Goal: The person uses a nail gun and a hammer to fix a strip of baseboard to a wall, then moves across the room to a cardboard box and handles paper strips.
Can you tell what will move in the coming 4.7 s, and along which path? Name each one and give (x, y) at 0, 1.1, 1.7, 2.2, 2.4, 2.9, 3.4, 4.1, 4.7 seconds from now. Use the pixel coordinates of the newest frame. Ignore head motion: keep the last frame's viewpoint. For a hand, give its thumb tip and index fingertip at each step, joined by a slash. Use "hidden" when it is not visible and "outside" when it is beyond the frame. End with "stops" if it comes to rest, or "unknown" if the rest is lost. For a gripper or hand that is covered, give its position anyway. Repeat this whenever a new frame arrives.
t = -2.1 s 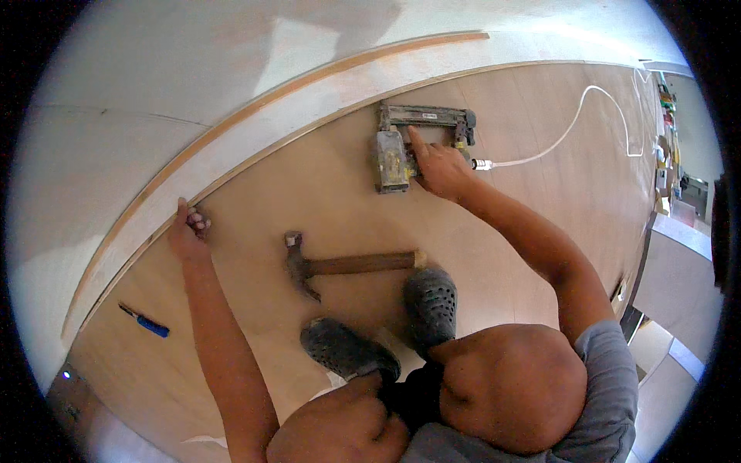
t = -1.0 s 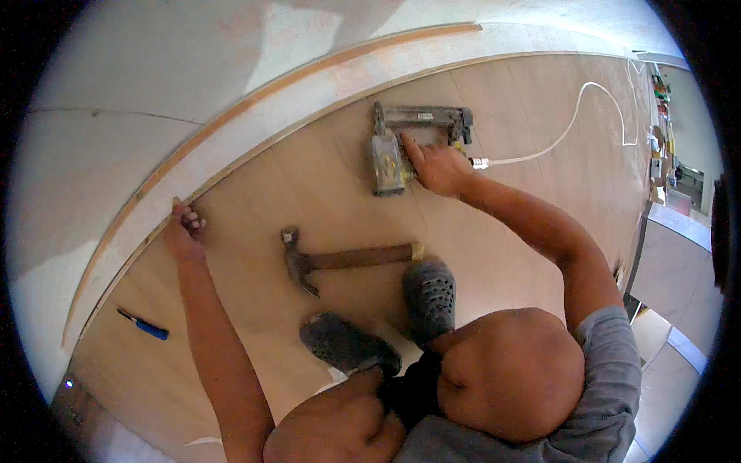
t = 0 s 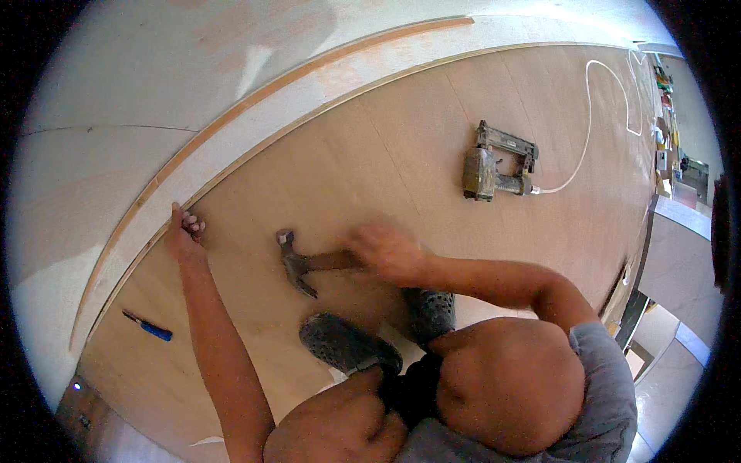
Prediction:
claw hammer with wooden handle: (331, 262) (414, 133) (412, 123) (410, 114) (415, 114) (412, 109) (407, 119) (443, 183) (383, 158)
left hand: (173, 206)/(185, 213) (285, 135)/(300, 116) (284, 135)/(301, 116) (284, 132)/(301, 115) (285, 134)/(301, 117) (282, 134)/(302, 116) (284, 134)/(301, 116) (251, 158)/(258, 134) (227, 171)/(230, 149)
right hand: (368, 261)/(355, 242) (398, 149)/(406, 129) (401, 148)/(410, 128) (404, 139)/(407, 118) (408, 135)/(411, 113) (409, 137)/(411, 113) (405, 141)/(406, 117) (436, 201)/(436, 182) (384, 136)/(370, 152)

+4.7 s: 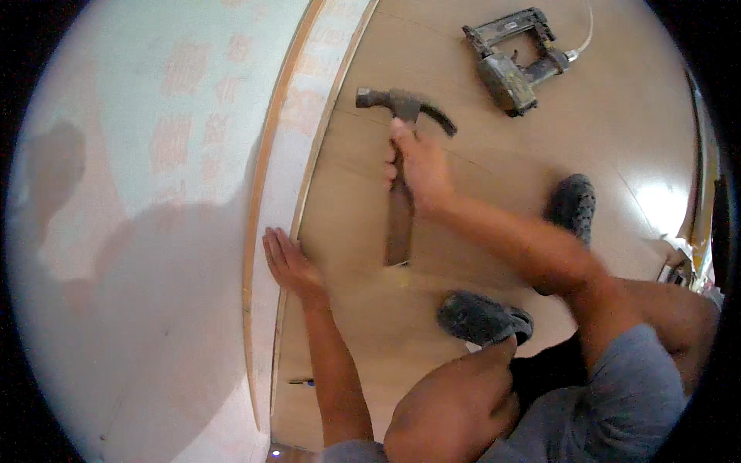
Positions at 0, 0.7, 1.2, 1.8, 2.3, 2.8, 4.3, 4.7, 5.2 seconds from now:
claw hammer with wooden handle: (402, 160) (363, 170) (349, 172) (411, 218) (391, 142) (403, 142) (412, 235) (415, 227) (452, 282)
left hand: (291, 243)/(278, 228) (292, 260)/(274, 248) (293, 260)/(276, 248) (292, 255)/(278, 243) (289, 258)/(280, 243) (295, 259)/(287, 239) (295, 250)/(284, 237) (296, 247)/(281, 238) (295, 259)/(270, 258)
right hand: (393, 118)/(394, 141) (371, 133)/(350, 157) (368, 132)/(349, 156) (391, 205)/(403, 215) (387, 105)/(388, 122) (389, 108)/(395, 118) (395, 216)/(405, 215) (404, 221)/(418, 211) (508, 141)/(489, 132)

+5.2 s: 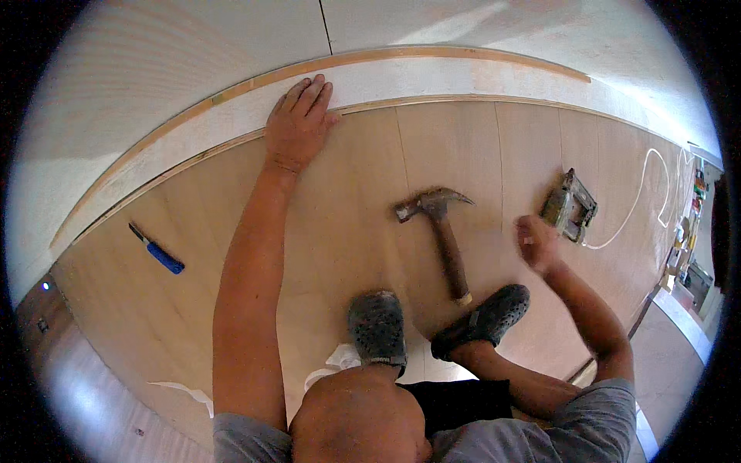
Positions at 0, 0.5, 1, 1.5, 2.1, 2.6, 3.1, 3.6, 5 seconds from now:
pneumatic nail gun: (570, 208) (568, 206) (456, 152) (419, 162) (414, 158) (413, 161) (434, 160) (434, 160) hidden
left hand: (335, 115)/(328, 87) (337, 114)/(330, 86) (340, 113)/(332, 85) (339, 114)/(331, 85) (340, 113)/(334, 84) (335, 112)/(327, 84) (320, 115)/(314, 88) (406, 182)/(399, 148) unknown
right hand: (522, 237)/(522, 222) (561, 230)/(576, 194) (458, 192)/(469, 140) (429, 193)/(411, 150) (423, 181)/(411, 150) (423, 184)/(411, 147) (525, 282)/(525, 243) (589, 290)/(592, 251) (627, 410)/(623, 406)

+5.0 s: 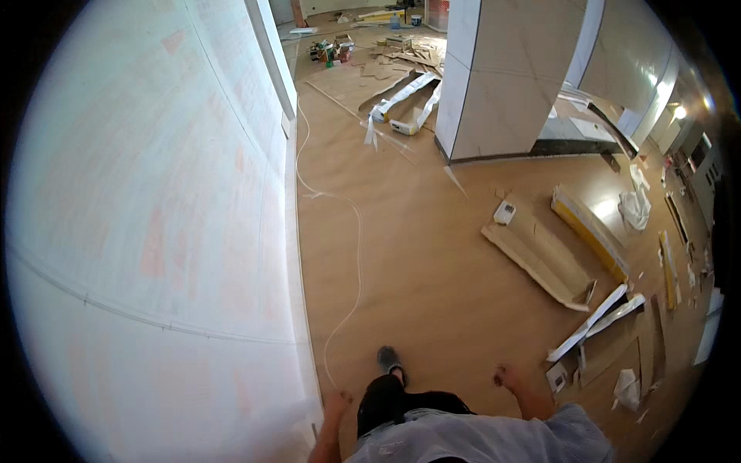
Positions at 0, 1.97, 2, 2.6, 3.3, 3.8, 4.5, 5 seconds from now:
left hand: (349, 393)/(347, 394) (296, 6)/(297, 6) (294, 7)/(295, 7) (299, 90)/(299, 93) (309, 64)/(309, 67) (302, 62)/(301, 64) (322, 57)/(318, 61) (333, 61)/(324, 66)
right hand: (497, 371)/(495, 370) (385, 90)/(385, 92) (379, 82)/(379, 84) (355, 75)/(353, 76) (357, 45)/(357, 47) (344, 55)/(345, 57) stops

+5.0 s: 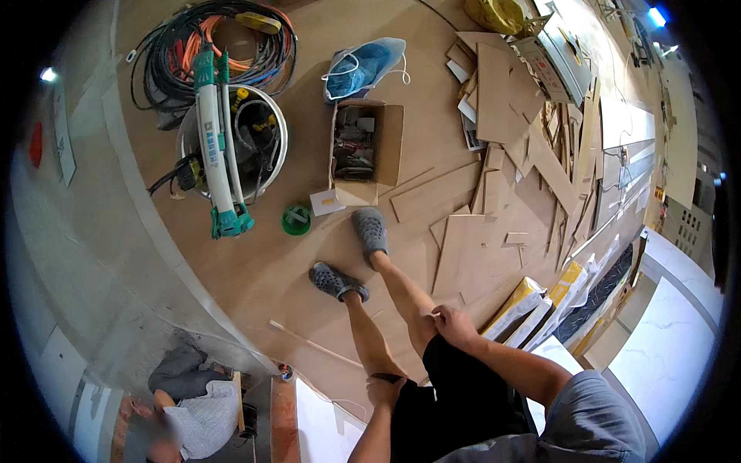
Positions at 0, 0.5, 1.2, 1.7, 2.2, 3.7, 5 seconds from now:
open cardboard box of nails: (365, 147) (365, 147) (365, 147) (365, 147) (365, 147) (373, 160) (365, 179)
right hand: (438, 317)/(436, 313) (436, 322)/(434, 320) (384, 210)/(384, 200) (347, 167)/(353, 152) (343, 175)/(346, 171) (349, 161)/(351, 157) (351, 182)/(352, 183)

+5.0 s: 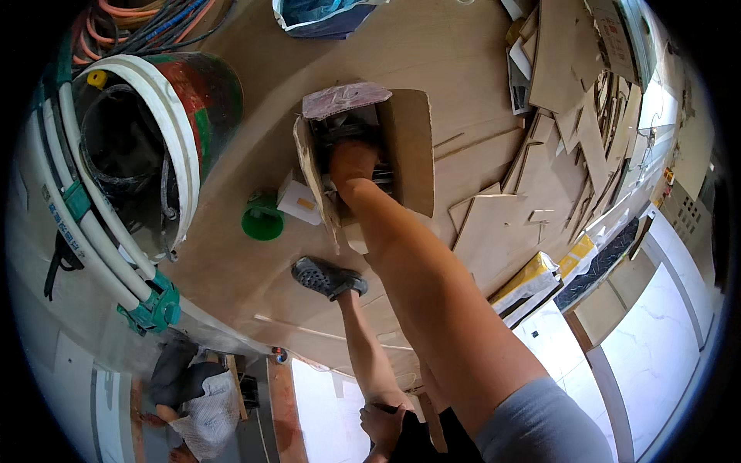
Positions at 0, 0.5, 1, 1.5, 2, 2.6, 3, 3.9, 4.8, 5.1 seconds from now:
grey strip of nails: hidden hidden hidden hidden hidden hidden hidden (342, 415) outside outside
left hand: (404, 409)/(370, 408) (399, 408)/(368, 406) (400, 409)/(368, 408) (402, 408)/(369, 407) (402, 408)/(373, 407) (399, 407)/(371, 406) (396, 407)/(367, 405) (375, 415)/(365, 409) outside outside/(430, 461)
right hand: (342, 155)/(342, 155) (342, 149)/(342, 149) (341, 149)/(343, 148) (340, 151)/(346, 148) (355, 145)/(361, 135) (305, 241)/(315, 250) (279, 206)/(285, 204) (347, 420)/(358, 415) outside outside

